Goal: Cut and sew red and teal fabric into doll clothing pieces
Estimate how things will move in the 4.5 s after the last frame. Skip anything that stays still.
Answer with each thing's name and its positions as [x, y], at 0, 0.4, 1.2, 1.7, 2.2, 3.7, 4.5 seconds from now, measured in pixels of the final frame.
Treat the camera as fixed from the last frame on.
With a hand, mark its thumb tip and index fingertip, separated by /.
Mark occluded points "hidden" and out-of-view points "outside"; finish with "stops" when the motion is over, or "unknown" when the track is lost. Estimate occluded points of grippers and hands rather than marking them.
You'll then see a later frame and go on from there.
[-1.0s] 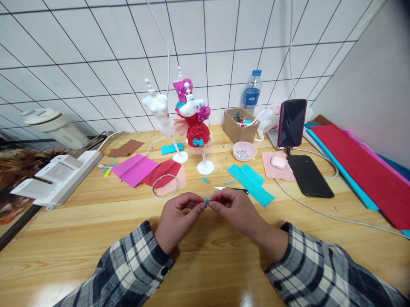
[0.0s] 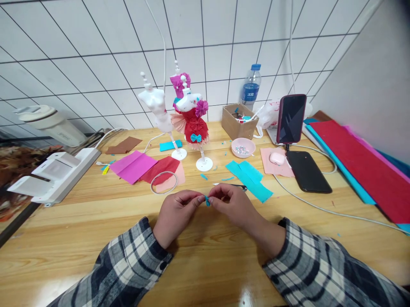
right hand: [210, 199]/[209, 199] [209, 199]/[208, 195] [211, 191]/[213, 192] [208, 193]/[206, 188] [210, 197]/[211, 199] [208, 199]/[210, 200] [207, 195]/[210, 196]

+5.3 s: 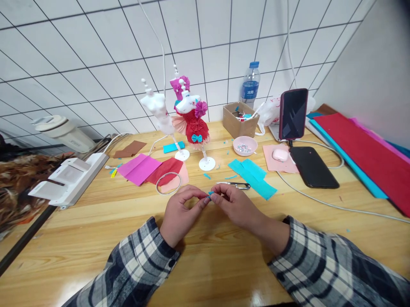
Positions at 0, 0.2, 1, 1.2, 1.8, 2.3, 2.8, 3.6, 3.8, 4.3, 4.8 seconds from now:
small teal bow: [210, 194] [208, 195] [209, 207] [210, 207] [224, 196] stops
thin white tape roll: [168, 182] [168, 182] [168, 182] [168, 182] [169, 182] [194, 183] [199, 191] [196, 192] [198, 194] [199, 198] [162, 173]
left hand: [209, 198]/[209, 200] [198, 198]/[204, 196] [193, 208]/[205, 211] [197, 207]/[207, 209] [169, 192]/[169, 194] [194, 195]/[195, 196] [208, 206]/[211, 200] [206, 203]/[208, 198] [208, 205]/[210, 202] [206, 203]/[206, 208] [173, 183]/[176, 180]
right hand: [211, 195]/[211, 198] [211, 203]/[210, 178] [217, 208]/[213, 209] [217, 207]/[215, 208] [236, 188]/[226, 190] [217, 197]/[215, 193] [212, 196]/[210, 196] [214, 197]/[211, 188] [214, 198]/[209, 198] [214, 199]/[212, 203] [223, 185]/[224, 190]

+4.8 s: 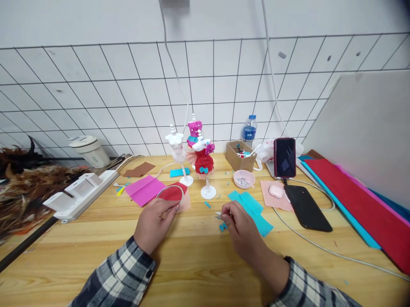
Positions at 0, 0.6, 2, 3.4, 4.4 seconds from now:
thin white tape roll: [170, 196] [177, 205] stops
left hand: [179, 207]/[180, 204] [208, 237]/[208, 237] [207, 235]/[213, 237] [206, 236]/[212, 237] [206, 231]/[211, 237]
right hand: [224, 215]/[224, 220] [214, 232]/[214, 236] [213, 229]/[211, 232] [211, 232]/[207, 233] [209, 234]/[204, 232]

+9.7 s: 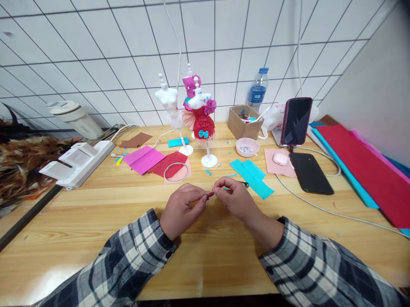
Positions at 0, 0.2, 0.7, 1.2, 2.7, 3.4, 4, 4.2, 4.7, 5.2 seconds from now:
left hand: [207, 198]/[213, 199] [207, 200]/[215, 199] [205, 198]/[213, 201] [203, 195]/[211, 196] [203, 192]/[209, 195] [202, 193]/[210, 195] [203, 193]/[210, 189] [208, 190]/[211, 191] [220, 191]/[221, 191] [217, 189]/[216, 190]
right hand: [214, 190]/[215, 192] [220, 181]/[227, 183] [251, 110]/[247, 108] [252, 109]/[249, 108] [206, 190]/[203, 189] [205, 192]/[202, 191] [223, 183]/[224, 185] [227, 184]/[227, 187] [225, 183]/[226, 185] [222, 189]/[222, 191]

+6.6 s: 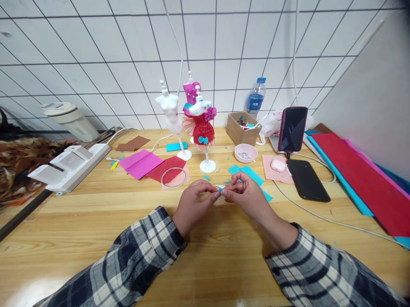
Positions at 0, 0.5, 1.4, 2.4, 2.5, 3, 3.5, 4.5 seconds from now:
small teal bow: [220, 191] [219, 195] [218, 190] [216, 140] [215, 141] [215, 136] [215, 138] hidden
mini mannequin in red dress: [203, 130] [203, 130] [203, 130] [201, 132] [202, 131] [203, 132] [205, 133] [211, 139]
left hand: [220, 193]/[218, 195] [217, 197]/[215, 200] [214, 189]/[212, 192] [209, 161]/[208, 161] [209, 161]/[209, 159] [211, 163]/[211, 163] [211, 163]/[210, 164] [206, 165]/[210, 165]
right hand: [222, 191]/[234, 185] [224, 195]/[218, 190] [220, 191]/[218, 187] [218, 140]/[217, 141] [218, 140]/[218, 141] [217, 136]/[218, 139] [219, 136]/[222, 134] [210, 163]/[209, 163]

